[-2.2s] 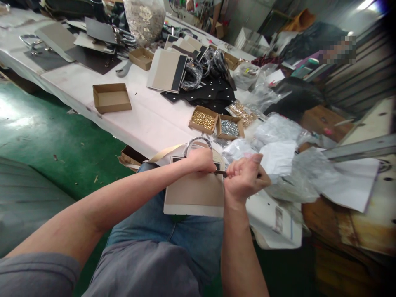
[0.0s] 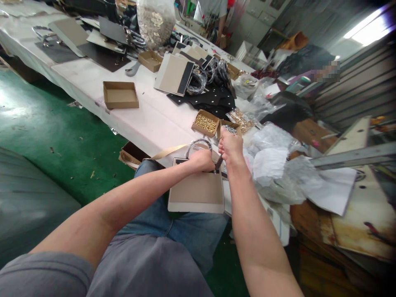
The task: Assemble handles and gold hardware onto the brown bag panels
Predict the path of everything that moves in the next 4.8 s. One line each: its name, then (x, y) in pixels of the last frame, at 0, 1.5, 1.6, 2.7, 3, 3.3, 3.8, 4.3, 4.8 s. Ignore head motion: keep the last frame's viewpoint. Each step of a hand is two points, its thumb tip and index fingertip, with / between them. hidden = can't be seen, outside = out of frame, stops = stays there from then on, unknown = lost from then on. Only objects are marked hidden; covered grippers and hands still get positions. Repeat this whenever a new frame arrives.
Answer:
bag panel with handle: (196, 188) (198, 188) (197, 189) (199, 189) (200, 189) (203, 190) (223, 190) (215, 191) (196, 198)
black pliers: hidden (223, 169) (221, 170) (270, 199) (283, 211) (278, 209) (270, 211) stops
left hand: (213, 169)/(209, 164) (214, 169)/(209, 163) (214, 169)/(208, 164) (215, 168)/(208, 166) (216, 168)/(209, 166) (218, 169)/(210, 167) (227, 174)/(226, 174) (204, 195)/(222, 193) (161, 197)/(164, 183)

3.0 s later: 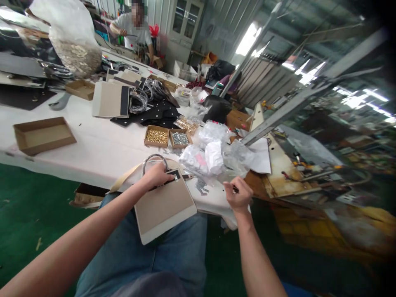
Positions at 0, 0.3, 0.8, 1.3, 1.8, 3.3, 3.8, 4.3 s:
bag panel with handle: (163, 204) (165, 204) (179, 198) (165, 205) (149, 221) (150, 235) (149, 234) (168, 207)
left hand: (172, 177)/(165, 178) (173, 178)/(166, 178) (177, 181)/(178, 181) (156, 213)/(170, 204) (113, 238)/(108, 223) (110, 247)/(117, 238) (107, 250)/(115, 243) (142, 175)/(138, 183)
right hand: (223, 183)/(231, 193) (213, 186)/(216, 188) (186, 184)/(183, 167) (186, 203)/(177, 197) (187, 225)/(177, 225) (192, 233)/(192, 229) (191, 232)/(193, 230) (188, 183)/(188, 181)

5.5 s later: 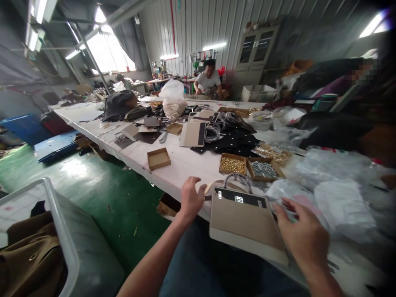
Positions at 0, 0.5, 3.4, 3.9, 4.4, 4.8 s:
beige tape strip: (209, 189) (187, 203) (187, 251) (192, 262) (177, 237) (182, 235)
left hand: (203, 185)/(201, 182) (186, 216)/(182, 205) (197, 199)/(197, 192) (216, 216)/(219, 212) (248, 249)/(251, 265) (247, 248)/(241, 260)
right hand: (274, 204)/(281, 199) (230, 256)/(227, 249) unknown

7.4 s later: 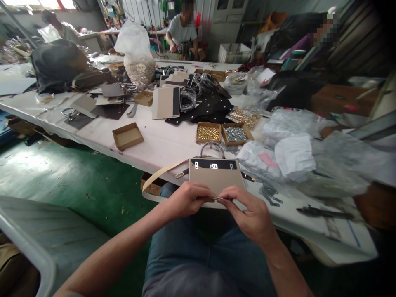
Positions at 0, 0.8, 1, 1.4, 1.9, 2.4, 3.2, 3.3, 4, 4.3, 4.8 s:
beige tape strip: (146, 188) (140, 195) (140, 195) (147, 185) (171, 201) (170, 202) (171, 202) (172, 203) (170, 199) (169, 205) (167, 207)
left hand: (213, 199)/(221, 203) (213, 206)/(226, 186) (208, 198)/(218, 197) (215, 188)/(199, 196) (210, 165)/(202, 169) (208, 167)/(200, 170) (208, 167)/(200, 171) (210, 167)/(200, 171) (207, 165)/(198, 171) (207, 163)/(199, 171) (219, 163)/(205, 172)
right hand: (223, 200)/(221, 201) (223, 200)/(221, 201) (224, 200)/(223, 202) (221, 182)/(223, 184) (219, 163)/(222, 155) (217, 164)/(219, 159) (212, 164)/(211, 163) (210, 165)/(211, 164) (210, 166)/(211, 166) (210, 167)/(211, 168) (213, 167)/(214, 167)

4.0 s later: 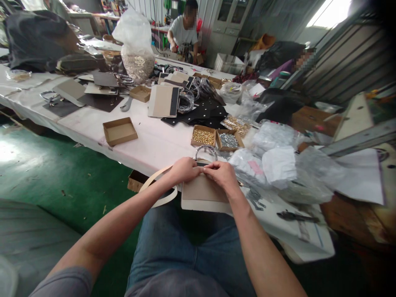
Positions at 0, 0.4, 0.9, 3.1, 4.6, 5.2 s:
beige tape strip: (162, 201) (160, 207) (160, 210) (185, 186) (150, 186) (150, 190)
left hand: (202, 169)/(193, 174) (203, 166)/(194, 174) (216, 167)/(201, 175) (212, 205)/(200, 198) (195, 177)/(195, 186) (195, 180)/(194, 187)
right hand: (204, 169)/(204, 169) (204, 170)/(205, 171) (207, 170)/(208, 171) (209, 202)/(201, 198) (192, 163)/(192, 166) (189, 164)/(191, 166)

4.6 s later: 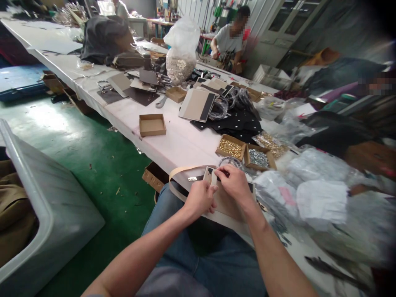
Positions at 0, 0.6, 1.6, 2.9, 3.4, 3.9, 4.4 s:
bag panel with handle: (228, 202) (228, 203) (232, 203) (233, 206) (227, 205) (231, 208) (240, 205)
beige tape strip: (171, 181) (170, 184) (170, 189) (164, 206) (178, 207) (186, 205) (191, 214)
left hand: (219, 186)/(216, 194) (218, 188)/(215, 196) (217, 192)/(217, 201) (219, 196)/(213, 207) (226, 218)/(215, 234) (230, 219)/(221, 230) (252, 226)/(241, 236)
right hand: (217, 170)/(217, 173) (214, 171)/(215, 173) (213, 178)/(208, 168) (212, 179)/(208, 173) (211, 178)/(208, 170) (216, 174)/(215, 164) (257, 229)/(245, 219)

